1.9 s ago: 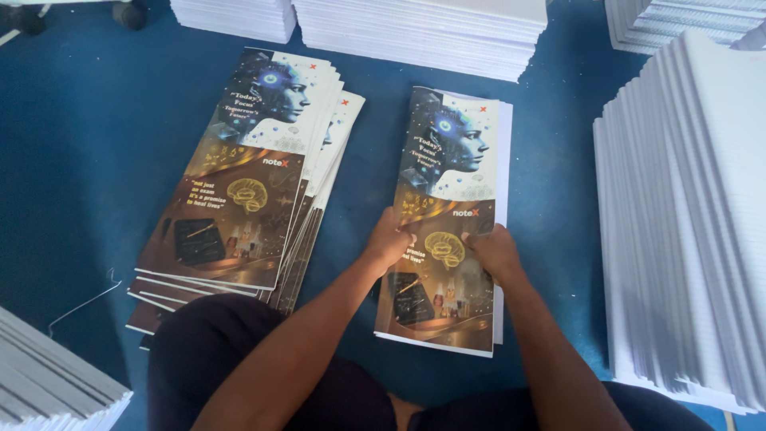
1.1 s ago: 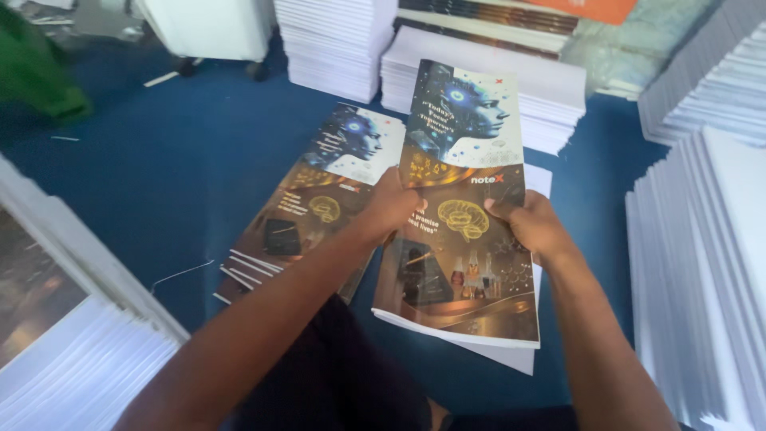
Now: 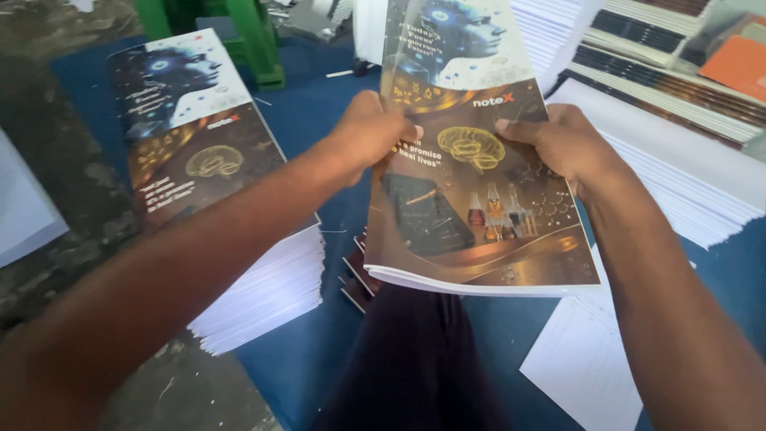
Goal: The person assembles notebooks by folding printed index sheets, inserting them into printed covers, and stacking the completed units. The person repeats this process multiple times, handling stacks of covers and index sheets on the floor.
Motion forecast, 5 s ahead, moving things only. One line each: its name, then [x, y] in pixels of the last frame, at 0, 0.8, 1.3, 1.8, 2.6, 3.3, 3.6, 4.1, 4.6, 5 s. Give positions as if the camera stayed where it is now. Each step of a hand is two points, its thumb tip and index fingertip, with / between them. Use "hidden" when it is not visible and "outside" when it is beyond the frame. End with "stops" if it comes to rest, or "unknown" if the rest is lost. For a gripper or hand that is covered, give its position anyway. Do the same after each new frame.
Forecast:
notebook with printed cover: [464, 120] [304, 90] [235, 111] [241, 136] [238, 135] [238, 136] [232, 136] [214, 128] stops
left hand: [417, 129]/[407, 137] [240, 99]/[234, 103] [177, 133]/[154, 125] [191, 159]/[155, 142] [182, 157]/[163, 134] [191, 161]/[176, 134] [204, 145]/[189, 125] [366, 65]/[345, 59] [529, 119]/[500, 115] [591, 194]/[578, 184]
right hand: [500, 124]/[503, 136] [315, 85]/[325, 95] [247, 110]/[263, 104] [252, 133]/[271, 120] [244, 131]/[264, 123] [249, 136]/[268, 105] [272, 103]/[281, 107] [389, 108]/[393, 135] [519, 149]/[508, 176] [624, 220]/[599, 246]

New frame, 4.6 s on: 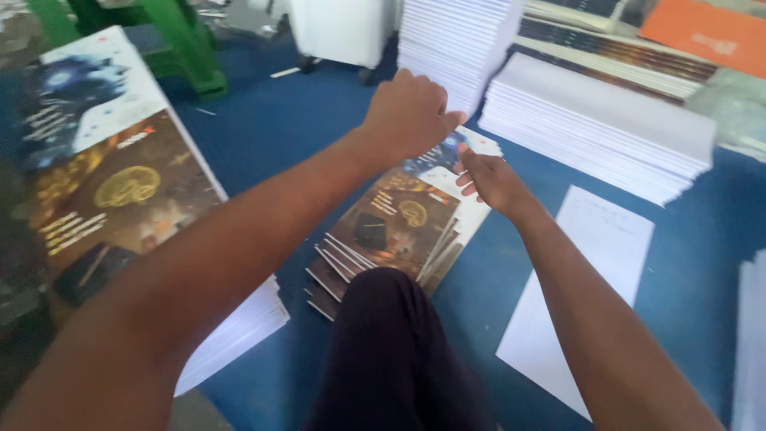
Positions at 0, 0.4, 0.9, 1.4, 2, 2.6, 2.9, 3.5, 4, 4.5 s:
folded index sheet: [586, 281] [586, 281] [586, 281] [591, 290] [598, 291] [604, 285] [611, 282] [618, 285] stops
left hand: [464, 119]/[434, 117] [543, 184]/[529, 175] [539, 261]/[534, 246] [534, 305]/[525, 287] [538, 316]/[527, 301] [538, 302]/[541, 297] [543, 297]/[548, 294] [550, 311]/[536, 297] [601, 311]/[599, 291] [648, 306]/[632, 298]
right hand: [462, 147]/[458, 174] [580, 205]/[561, 231] [633, 286]/[618, 304] [612, 347]/[633, 346] [606, 352]/[629, 345] [641, 330]/[633, 346] [646, 337]/[634, 355] [655, 334]/[649, 343] [632, 323]/[640, 337] [622, 324]/[636, 336]

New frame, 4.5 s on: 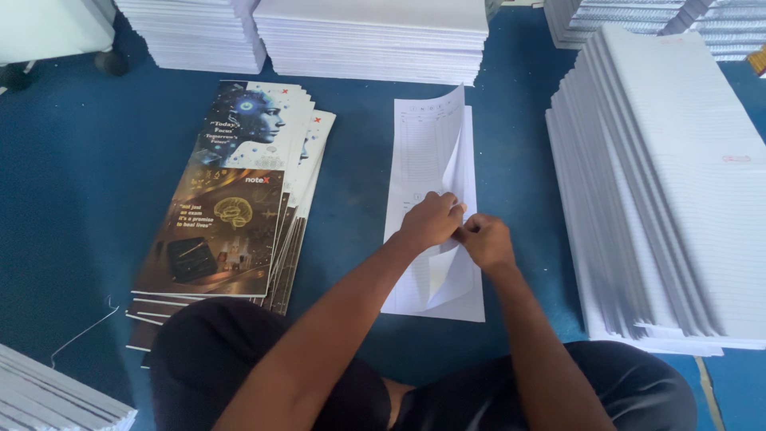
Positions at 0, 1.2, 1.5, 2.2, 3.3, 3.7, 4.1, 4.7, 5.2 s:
folded index sheet: [431, 201] [417, 194] [416, 197] [418, 202] [421, 204] stops
left hand: [462, 207]/[451, 203] [338, 211]/[341, 196] [331, 226]/[332, 207] [332, 235]/[336, 219] [408, 322]/[429, 271] [418, 312]/[430, 266] [421, 308]/[430, 263] [408, 259]/[416, 232] [405, 252]/[411, 225]
right hand: [451, 231]/[466, 236] [503, 229]/[511, 240] [500, 243]/[513, 249] [512, 252]/[518, 251] [462, 254]/[482, 230] [462, 254]/[483, 230] [463, 252]/[485, 230] [521, 205]/[539, 183] [651, 210]/[690, 186]

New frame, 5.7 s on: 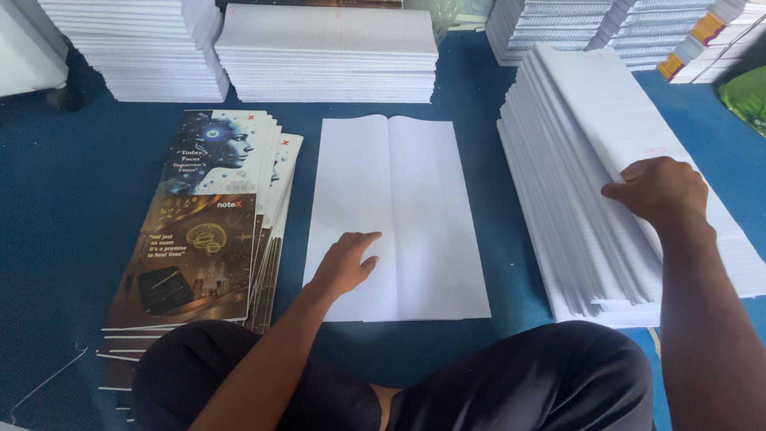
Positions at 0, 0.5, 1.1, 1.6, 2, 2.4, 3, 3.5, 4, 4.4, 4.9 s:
folded index sheet: [394, 213] [393, 213] [391, 214] [392, 212] [393, 215] [393, 214] [383, 213] [370, 222] [358, 218] [389, 218] [405, 212]
bundle of ruled pages: [634, 165] [622, 165] [621, 168] [633, 169] [633, 173] [593, 152] [454, 175] [435, 196] [421, 204] [443, 203] [458, 204]
left hand: [375, 259]/[378, 233] [374, 257]/[376, 234] [360, 253]/[358, 231] [335, 260]/[312, 229] [337, 267]/[299, 240] [319, 258]/[301, 235] [322, 271]/[294, 248] [311, 244]/[305, 232] [365, 248]/[364, 227] [373, 238]/[372, 238] [367, 241]/[359, 234]
right hand: [610, 194]/[628, 181] [577, 184]/[599, 182] [639, 199]/[688, 215] [645, 199]/[648, 209] [659, 197]/[663, 203] [622, 174]/[636, 154] [474, 195]/[478, 176] [453, 212]/[457, 199] [443, 220]/[446, 205] [447, 225]/[449, 208] [443, 223]/[440, 206]

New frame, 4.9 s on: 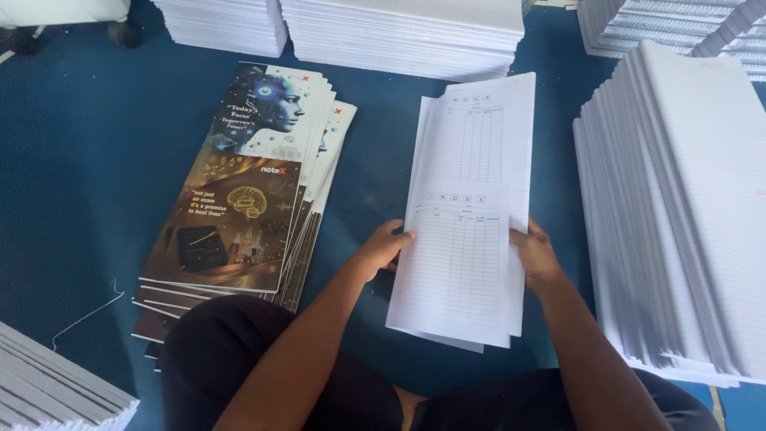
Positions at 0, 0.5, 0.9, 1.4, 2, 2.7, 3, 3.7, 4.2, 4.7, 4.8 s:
folded index sheet: [461, 210] [455, 205] [449, 205] [447, 203] [446, 201] [445, 199] [448, 197] [445, 189] stops
left hand: [414, 233]/[405, 223] [391, 201]/[404, 207] [388, 199]/[402, 202] [389, 193]/[404, 197] [388, 190]/[403, 195] [386, 190]/[401, 196] [393, 189]/[408, 198] [407, 194]/[407, 194] [395, 184]/[405, 189] [387, 182]/[400, 187] [388, 181]/[403, 187]
right hand: [502, 229]/[501, 209] [492, 221]/[488, 208] [485, 226]/[482, 213] [481, 230]/[478, 210] [481, 230]/[476, 213] [480, 228]/[476, 212] [485, 225]/[477, 215] [483, 224]/[476, 214] [485, 224]/[479, 208] [488, 227]/[482, 210] [491, 219]/[481, 212]

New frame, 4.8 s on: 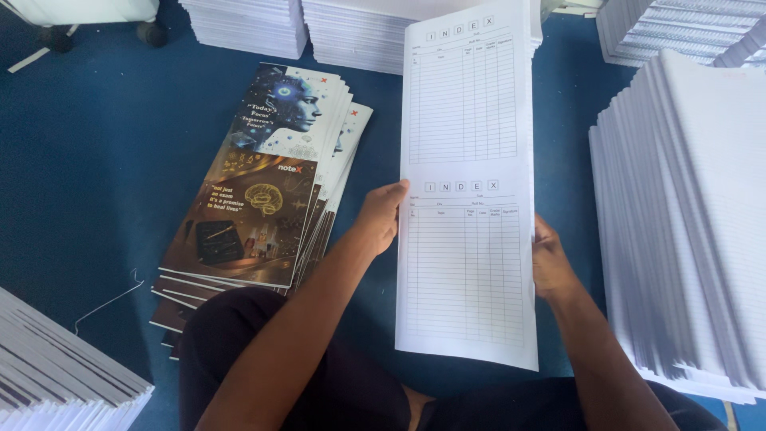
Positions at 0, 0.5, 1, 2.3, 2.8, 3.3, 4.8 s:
folded index sheet: [466, 187] [463, 188] [463, 200] [497, 217] [499, 220] [482, 213] [453, 231]
left hand: [405, 181]/[419, 188] [418, 183]/[426, 192] [434, 195]/[434, 187] [451, 205]/[460, 195] [451, 207]/[461, 197] [444, 208]/[450, 197] [415, 232]/[408, 217]
right hand: [506, 223]/[496, 215] [506, 221]/[493, 222] [494, 237]/[490, 225] [527, 229]/[495, 218] [555, 193]/[531, 192] [520, 195]/[522, 188] [483, 212]/[484, 213]

